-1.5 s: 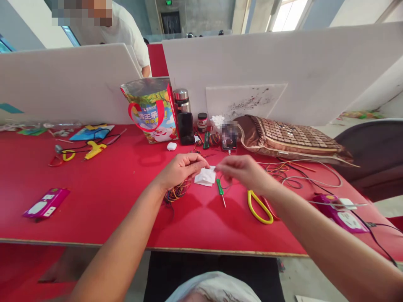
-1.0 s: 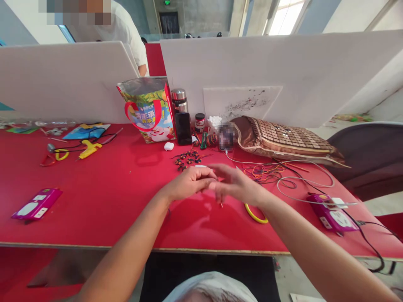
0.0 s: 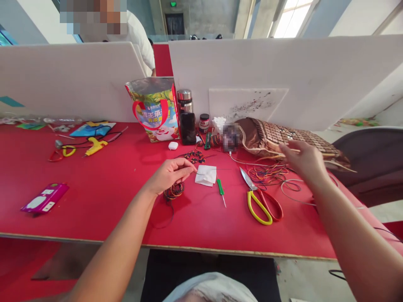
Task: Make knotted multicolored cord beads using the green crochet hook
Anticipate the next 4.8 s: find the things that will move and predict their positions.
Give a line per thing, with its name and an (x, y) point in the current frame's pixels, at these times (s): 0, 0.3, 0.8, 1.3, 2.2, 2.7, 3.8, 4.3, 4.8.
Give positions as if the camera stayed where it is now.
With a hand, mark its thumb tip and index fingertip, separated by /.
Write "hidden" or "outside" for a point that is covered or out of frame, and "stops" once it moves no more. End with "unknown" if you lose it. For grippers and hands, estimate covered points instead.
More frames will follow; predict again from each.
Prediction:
multicolored cord: (176, 190) (217, 175) (220, 172) (210, 173) (214, 166) (214, 175) (215, 175) (216, 175) (204, 174)
left hand: (199, 169)/(197, 172) (219, 172)/(215, 174) (221, 171)/(217, 175) (211, 171)/(208, 174) (204, 170)/(203, 171) (213, 175)/(211, 177) (215, 173)/(212, 174) (210, 170)/(209, 171) (199, 169)/(198, 170)
right hand: (271, 144)/(274, 145) (219, 177)/(219, 180) (223, 173)/(218, 166) (254, 154)/(252, 150) (239, 157)/(237, 163) unknown

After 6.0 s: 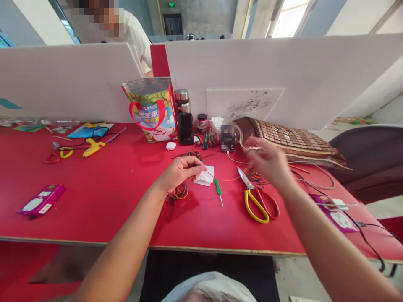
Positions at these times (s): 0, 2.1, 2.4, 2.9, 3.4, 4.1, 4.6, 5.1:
multicolored cord: (211, 175) (209, 176) (220, 165) (209, 181) (210, 173) (216, 154) (202, 168) (213, 155)
left hand: (207, 170)/(203, 172) (210, 174)/(206, 177) (207, 174)/(203, 177) (207, 173)/(204, 174) (191, 168)/(190, 169) (176, 157)/(176, 157) (198, 160)/(197, 161) (182, 158)/(182, 159)

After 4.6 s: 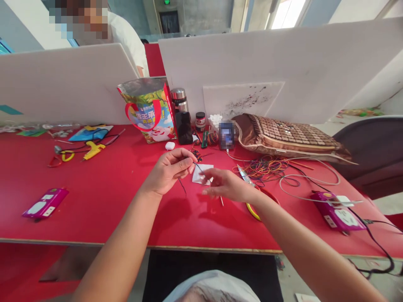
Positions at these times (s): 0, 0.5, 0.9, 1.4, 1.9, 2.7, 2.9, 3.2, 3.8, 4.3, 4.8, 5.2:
multicolored cord: (200, 168) (210, 154) (208, 153) (213, 165) (211, 172) (208, 180) (214, 171) (212, 168) (202, 177) (201, 184) (208, 183) (210, 169)
left hand: (194, 160)/(194, 161) (177, 159)/(178, 159) (199, 158)/(199, 160) (208, 173)/(211, 170) (213, 173)/(212, 170) (195, 161)/(207, 156) (210, 173)/(213, 159) (211, 174)/(207, 156) (196, 169)/(196, 153) (189, 155)/(204, 155) (211, 168)/(215, 171) (206, 166)/(221, 165)
right hand: (203, 189)/(202, 177) (248, 145)/(253, 138) (210, 154)/(212, 163) (220, 159)/(214, 157) (213, 163)/(212, 176) (214, 177)/(214, 184) (215, 165)/(218, 172) (213, 164)/(217, 170) (206, 177)/(208, 181) (203, 188)/(203, 193) (207, 180)/(204, 182) (218, 161)/(217, 166)

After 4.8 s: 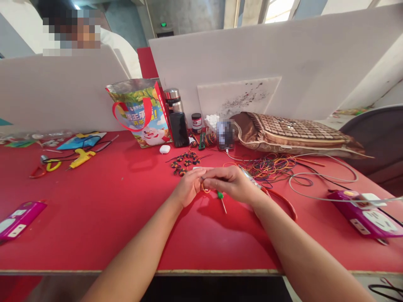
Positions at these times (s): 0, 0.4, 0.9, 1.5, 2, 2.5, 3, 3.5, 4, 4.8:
multicolored cord: (205, 186) (208, 170) (202, 169) (207, 169) (198, 171) (196, 168) (194, 175) (194, 170) (199, 170) (201, 172)
left hand: (208, 169)/(214, 172) (201, 164)/(220, 165) (188, 154)/(203, 150) (209, 168)/(213, 161) (199, 163)/(201, 151) (191, 160)/(189, 145) (186, 159)/(184, 144) (192, 161)/(191, 152) (203, 166)/(202, 152) (201, 165)/(200, 152)
right hand: (204, 182)/(200, 185) (216, 160)/(216, 166) (205, 172)/(207, 179) (209, 166)/(214, 174) (201, 182)/(205, 191) (204, 168)/(203, 169) (200, 187)/(210, 195) (202, 176)/(203, 169) (200, 177)/(201, 181) (200, 172)/(205, 175)

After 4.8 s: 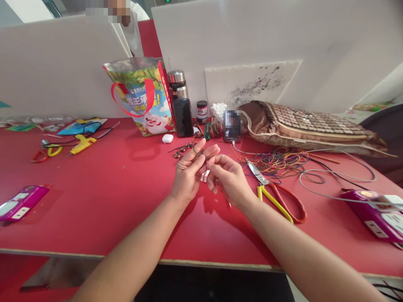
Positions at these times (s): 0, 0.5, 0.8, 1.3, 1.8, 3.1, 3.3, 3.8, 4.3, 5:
green crochet hook: (229, 203) (229, 203) (229, 203) (229, 203) (224, 186) (232, 142) (234, 146) (229, 144) (234, 144) (249, 145)
multicolored cord: (206, 163) (203, 160) (202, 162) (200, 154) (195, 153) (198, 151) (200, 152) (197, 154) (197, 155) (207, 159)
left hand: (207, 156)/(206, 142) (207, 155)/(204, 140) (207, 155)/(207, 143) (201, 153)/(200, 143) (198, 152)/(196, 144) (203, 144)/(201, 141) (204, 148)/(201, 145) (201, 150)/(198, 147) (202, 152)/(198, 148) (209, 159)/(209, 149)
right hand: (206, 164)/(210, 167) (201, 167)/(204, 172) (202, 172)/(200, 174) (226, 149)/(223, 161) (222, 185)/(227, 185) (222, 141)/(218, 143) (225, 146)/(220, 148) (238, 136)/(226, 142) (240, 135)/(230, 143) (240, 142)/(231, 144)

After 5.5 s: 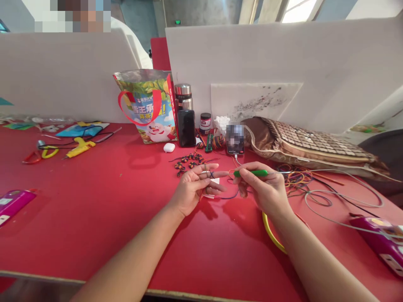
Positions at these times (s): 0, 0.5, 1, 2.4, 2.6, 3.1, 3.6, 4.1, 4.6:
green crochet hook: (257, 173) (251, 173) (228, 192) (227, 192) (223, 198) (254, 176) stops
multicolored cord: (211, 175) (207, 175) (205, 172) (202, 170) (203, 172) (205, 166) (209, 173) (210, 174) (212, 175)
left hand: (215, 180)/(217, 168) (208, 174)/(209, 164) (205, 172)/(207, 159) (204, 167)/(202, 156) (206, 168)/(204, 156) (206, 172)/(206, 161) (212, 178)/(214, 167) (214, 178)/(217, 168) (215, 180)/(220, 169)
right hand: (240, 169)/(238, 172) (240, 170)/(230, 167) (212, 185)/(211, 189) (209, 188)/(209, 193) (207, 192)/(206, 198) (238, 168)/(234, 162) (237, 173)/(234, 177) stops

